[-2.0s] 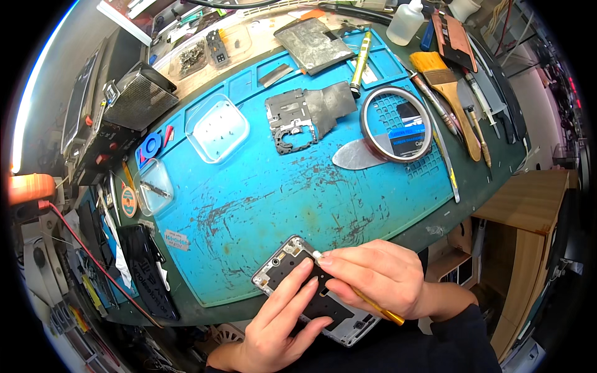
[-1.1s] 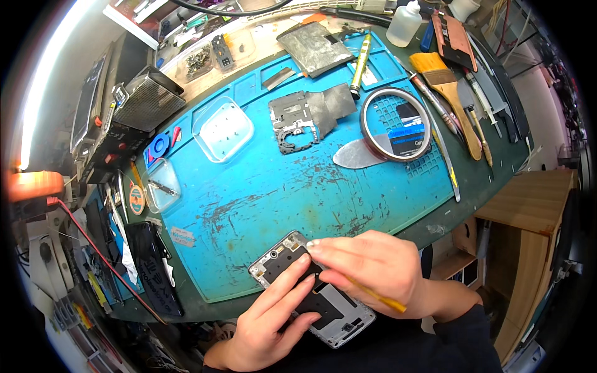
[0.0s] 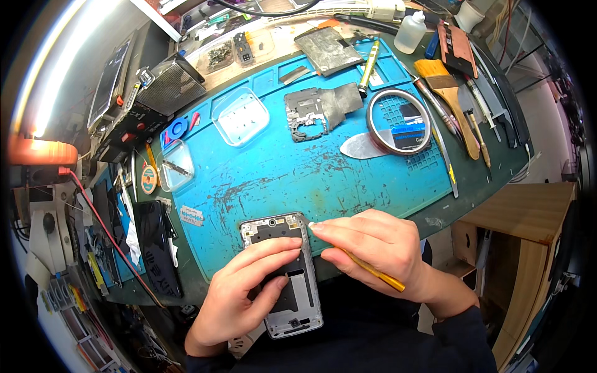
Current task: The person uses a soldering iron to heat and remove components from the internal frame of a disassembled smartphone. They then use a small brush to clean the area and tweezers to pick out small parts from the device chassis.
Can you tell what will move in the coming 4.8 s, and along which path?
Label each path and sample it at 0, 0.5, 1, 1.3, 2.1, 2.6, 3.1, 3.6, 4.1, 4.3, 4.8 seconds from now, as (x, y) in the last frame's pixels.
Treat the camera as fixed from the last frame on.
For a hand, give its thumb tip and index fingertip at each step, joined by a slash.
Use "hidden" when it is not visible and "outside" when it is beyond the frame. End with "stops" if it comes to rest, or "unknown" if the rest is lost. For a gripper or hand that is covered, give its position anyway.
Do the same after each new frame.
disassembled smartphone frame: (283, 277) (282, 276) (282, 277) (281, 277) (277, 264) (280, 273) stops
gold-handled craft knife: (353, 256) (353, 256) (352, 258) (359, 252) (363, 249) (371, 265) (373, 264) (370, 261) (354, 253) (346, 247) (347, 247)
right hand: (323, 256)/(318, 229) (324, 255)/(318, 230) (324, 253)/(318, 230) (327, 245)/(325, 227) (339, 257)/(342, 236) (351, 258)/(346, 249) (357, 257)/(352, 250) (349, 253)/(341, 240) (334, 250)/(326, 234) (326, 245)/(317, 228) (324, 240)/(314, 224)

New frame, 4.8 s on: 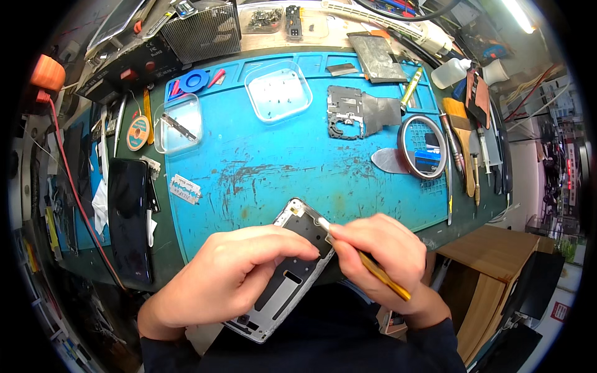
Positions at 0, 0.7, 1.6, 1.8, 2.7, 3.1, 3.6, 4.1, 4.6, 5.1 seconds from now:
disassembled smartphone frame: (284, 271) (281, 272) (283, 271) (279, 271) (281, 271) (281, 271) (281, 272) (279, 270) (256, 257) (248, 252)
gold-handled craft knife: (358, 254) (360, 250) (372, 261) (370, 263) (383, 275) (379, 276) (369, 263) (359, 241) (362, 225) (369, 201)
left hand: (270, 263)/(307, 256) (269, 261)/(307, 254) (269, 263)/(309, 254) (267, 262)/(308, 255) (269, 259)/(305, 254) (269, 257)/(303, 255) (270, 258)/(304, 254) (272, 258)/(302, 246) (262, 292)/(257, 215) (249, 286)/(259, 208)
right hand: (331, 243)/(332, 225) (330, 238)/(330, 222) (345, 249)/(344, 234) (349, 252)/(348, 237) (362, 266)/(362, 254) (361, 267)/(361, 256) (347, 254)/(347, 238) (329, 232)/(328, 218) (330, 220)/(326, 207) (339, 203)/(329, 196)

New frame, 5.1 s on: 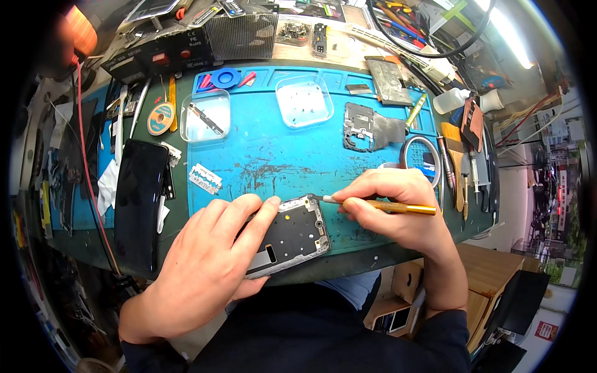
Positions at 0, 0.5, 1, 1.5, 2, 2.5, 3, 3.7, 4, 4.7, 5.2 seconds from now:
gold-handled craft knife: (375, 205) (390, 239) (380, 248) (382, 235) (384, 237) (386, 236) (382, 222) (398, 221) (392, 249) (388, 200) (388, 200)
metal tweezers with yellow label: (442, 188) (442, 188) (442, 188) (442, 188) (442, 188) (442, 188) (442, 188) (442, 188) (442, 188) (442, 188) (461, 231)
left hand: (253, 280)/(276, 204) (247, 289)/(294, 235) (247, 291)/(293, 241) (251, 288)/(292, 241) (247, 292)/(294, 239) (248, 291)/(292, 240) (249, 290)/(293, 240) (252, 285)/(298, 242) (279, 295)/(309, 250) (281, 282)/(309, 239) (262, 285)/(300, 233)
right hand: (349, 205)/(340, 199) (366, 246)/(357, 224) (354, 247)/(355, 231) (354, 242)/(349, 224) (358, 240)/(351, 226) (358, 238)/(351, 224) (346, 233)/(346, 205) (358, 220)/(361, 192) (370, 257)/(366, 234) (416, 210)/(416, 186) (453, 219)/(453, 195)

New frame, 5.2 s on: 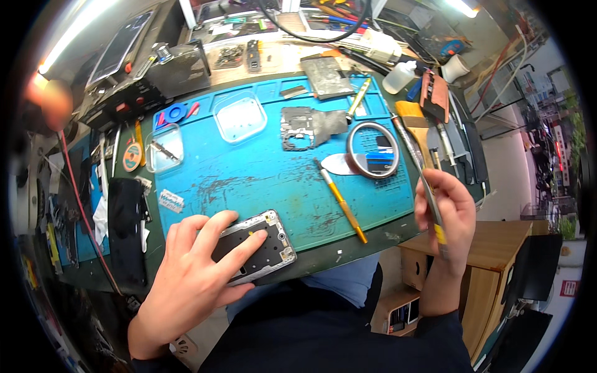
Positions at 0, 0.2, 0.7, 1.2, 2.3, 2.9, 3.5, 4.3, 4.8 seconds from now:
disassembled smartphone frame: (233, 254) (239, 264) (250, 271) (249, 270) (244, 264) (232, 249) (233, 243) stops
metal tweezers with yellow label: (433, 210) (355, 257) (323, 244) (322, 236) (330, 222) (332, 223) (345, 239) (339, 237) (337, 238)
left hand: (240, 291)/(260, 237) (247, 300)/(266, 241) (259, 308)/(275, 244) (256, 307)/(274, 244) (249, 301)/(271, 242) (237, 280)/(272, 237) (233, 273)/(264, 245) stops
right hand: (423, 198)/(418, 173) (332, 258)/(334, 239) (294, 244)/(295, 229) (290, 239)/(288, 223) (292, 226)/(288, 219) (302, 229)/(300, 202) (311, 246)/(310, 231) (306, 244)/(303, 230) (305, 243)/(303, 230)

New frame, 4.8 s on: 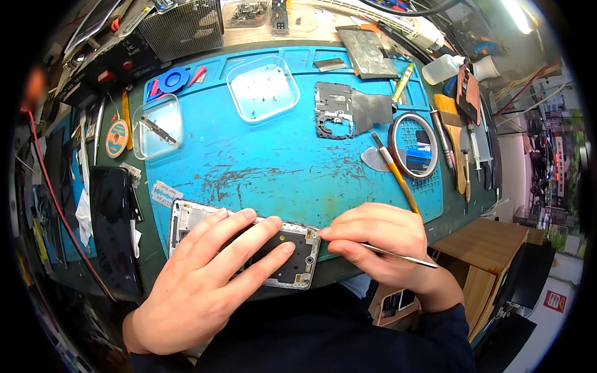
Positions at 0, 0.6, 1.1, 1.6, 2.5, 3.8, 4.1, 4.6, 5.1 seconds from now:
metal tweezers with yellow label: (374, 249) (385, 246) (383, 241) (374, 237) (375, 244) (371, 245) (365, 241) (351, 239) (331, 235)
left hand: (243, 283)/(286, 249) (244, 287)/(284, 250) (242, 288)/(281, 254) (240, 287)/(277, 254) (245, 288)/(275, 255) unknown
right hand: (332, 249)/(331, 235) (334, 244)/(333, 232) (336, 240)/(333, 232) (324, 235)/(321, 229) (330, 242)/(325, 231) (319, 240)/(316, 228) (318, 238)/(312, 228) (305, 235)/(302, 225) (285, 228)/(283, 221)

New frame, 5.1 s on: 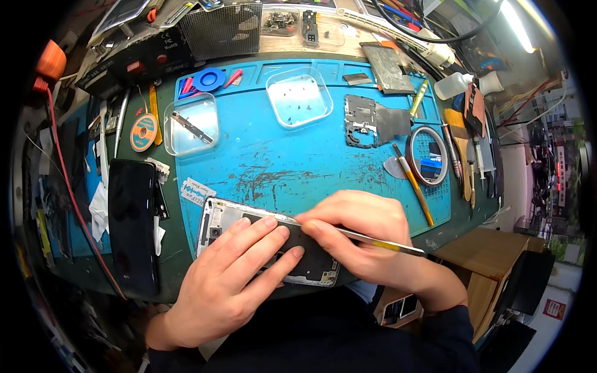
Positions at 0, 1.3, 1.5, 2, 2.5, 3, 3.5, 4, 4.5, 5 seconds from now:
metal tweezers with yellow label: (354, 235) (373, 232) (369, 235) (368, 235) (360, 236) (321, 217) (338, 221) (325, 225) (336, 217) hidden
left hand: (270, 286)/(295, 256) (272, 279)/(294, 253) (270, 279)/(293, 253) (274, 282)/(295, 255) (277, 282)/(299, 253) (276, 277)/(299, 248) stops
right hand: (311, 229)/(309, 222) (325, 227)/(319, 224) (324, 228)/(319, 224) (325, 229)/(319, 222) (308, 229)/(306, 223) (272, 211)/(270, 206) (291, 211)/(283, 212) (278, 217)/(275, 212) (284, 216)/(281, 213) unknown

